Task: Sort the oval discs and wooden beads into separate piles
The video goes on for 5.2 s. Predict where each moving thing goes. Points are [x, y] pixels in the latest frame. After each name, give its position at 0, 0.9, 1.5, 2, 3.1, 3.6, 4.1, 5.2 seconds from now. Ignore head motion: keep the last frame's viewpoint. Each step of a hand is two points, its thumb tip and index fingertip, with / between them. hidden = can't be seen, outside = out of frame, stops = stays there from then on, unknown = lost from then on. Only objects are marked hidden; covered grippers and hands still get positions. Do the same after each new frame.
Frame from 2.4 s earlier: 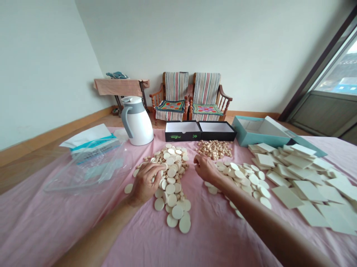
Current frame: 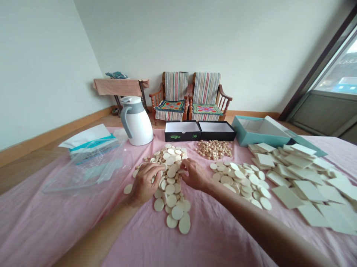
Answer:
small wooden bead: hidden hidden hidden hidden [194, 188] [193, 187] [202, 150] hidden
left hand: [160, 172]/[166, 169] [162, 172]/[168, 169] [181, 203]/[182, 203] [189, 202]/[190, 204] [176, 182]/[180, 183] [176, 183]/[179, 183] [176, 183]/[179, 184] [171, 178]/[175, 178]
right hand: [186, 174]/[183, 170] [232, 185]/[227, 177] [190, 195]/[186, 197] [200, 190]/[196, 188] [209, 165]/[203, 164] [197, 190]/[190, 190] [207, 154]/[203, 152] [174, 237]/[171, 228]

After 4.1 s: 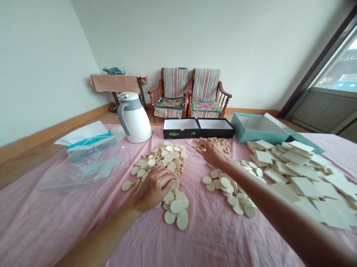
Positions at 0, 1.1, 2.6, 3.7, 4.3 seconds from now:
cream wooden discs: hidden hidden [188, 193] [189, 195] [235, 170]
left hand: [173, 180]/[177, 181] [169, 175]/[173, 175] [175, 182]/[181, 181] [172, 180]/[178, 179] [173, 180]/[177, 180]
right hand: [206, 151]/[201, 149] [171, 233]/[169, 225] [225, 174]/[221, 170] [189, 200]/[185, 197] [230, 168]/[228, 164]

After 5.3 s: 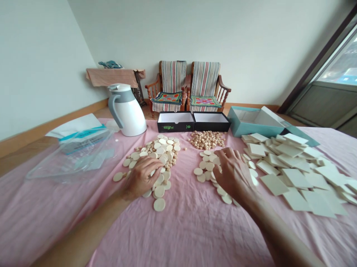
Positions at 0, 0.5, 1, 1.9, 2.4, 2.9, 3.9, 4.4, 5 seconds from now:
cream wooden disc: hidden hidden hidden [164, 187] [164, 187] [164, 187] [156, 196] [200, 174] hidden
left hand: [160, 168]/[165, 167] [153, 163]/[160, 159] [155, 165]/[161, 162] [149, 162]/[156, 159] stops
right hand: [218, 164]/[215, 157] [173, 181]/[165, 176] [169, 184]/[167, 176] [172, 170]/[170, 167] [211, 162]/[208, 163] [166, 193]/[161, 186] [153, 204]/[153, 198] [199, 175]/[197, 172] [160, 216]/[158, 215]

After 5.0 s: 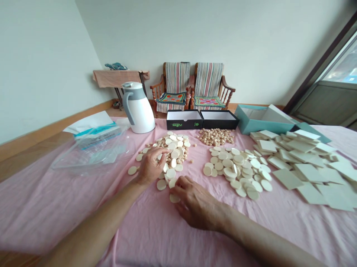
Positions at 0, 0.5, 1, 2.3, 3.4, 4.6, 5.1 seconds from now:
cream wooden disc: [178, 168] [178, 168] [178, 168] [178, 168] [254, 159] hidden hidden
cream wooden disc: [172, 184] [172, 184] [172, 184] [172, 184] [172, 184] [264, 159] hidden
right hand: [178, 204]/[176, 204] [231, 156]/[229, 153] [186, 177]/[175, 174] [188, 173]/[180, 168] [256, 156]/[251, 156] [252, 155]/[253, 153] [196, 179]/[189, 177]

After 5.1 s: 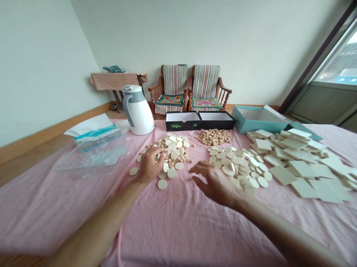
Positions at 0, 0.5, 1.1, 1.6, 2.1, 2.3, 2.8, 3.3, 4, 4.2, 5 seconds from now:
cream wooden disc: [162, 184] [167, 189] [266, 175] hidden hidden hidden hidden hidden hidden hidden hidden
cream wooden disc: [179, 165] [179, 165] [179, 165] [179, 165] [179, 165] [179, 165] [179, 165] [177, 165] [244, 161] hidden hidden
cream wooden disc: [171, 173] [171, 173] [171, 173] [171, 173] [189, 173] [222, 173] [229, 171] hidden hidden hidden hidden
right hand: [196, 177]/[190, 175] [170, 194]/[168, 194] [257, 172]/[254, 165] [189, 180]/[182, 176] [191, 177]/[187, 173] [224, 178]/[218, 173] [230, 168]/[226, 168] [182, 170]/[176, 168] [244, 165]/[241, 161] [251, 168]/[245, 164] [174, 180]/[173, 176]

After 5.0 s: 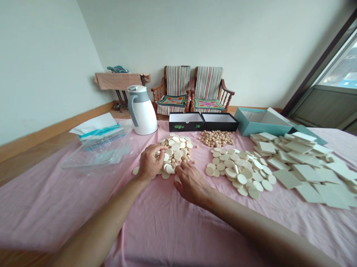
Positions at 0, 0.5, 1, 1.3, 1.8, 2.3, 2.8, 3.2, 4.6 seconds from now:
cream wooden disc: [178, 178] [250, 167] hidden hidden hidden hidden hidden hidden hidden
cream wooden disc: hidden hidden hidden [177, 155] [178, 156] [252, 157] hidden hidden hidden
small wooden bead: [196, 146] [196, 146] [196, 146] [196, 146] [196, 146] [196, 146] [196, 144] [208, 134] hidden
left hand: [163, 151]/[167, 149] [164, 152]/[169, 150] [165, 152]/[169, 150] [164, 152]/[169, 151] [164, 152]/[169, 151] [167, 153]/[172, 152] [167, 153]/[172, 153] [169, 154]/[174, 154] [208, 133]/[213, 131]
right hand: [178, 180]/[176, 176] [249, 167]/[244, 162] [241, 162]/[235, 158] [190, 172]/[183, 167] [182, 160]/[178, 156] [249, 158]/[247, 152] [199, 148]/[195, 147] [212, 137]/[208, 137] [218, 184]/[218, 190]

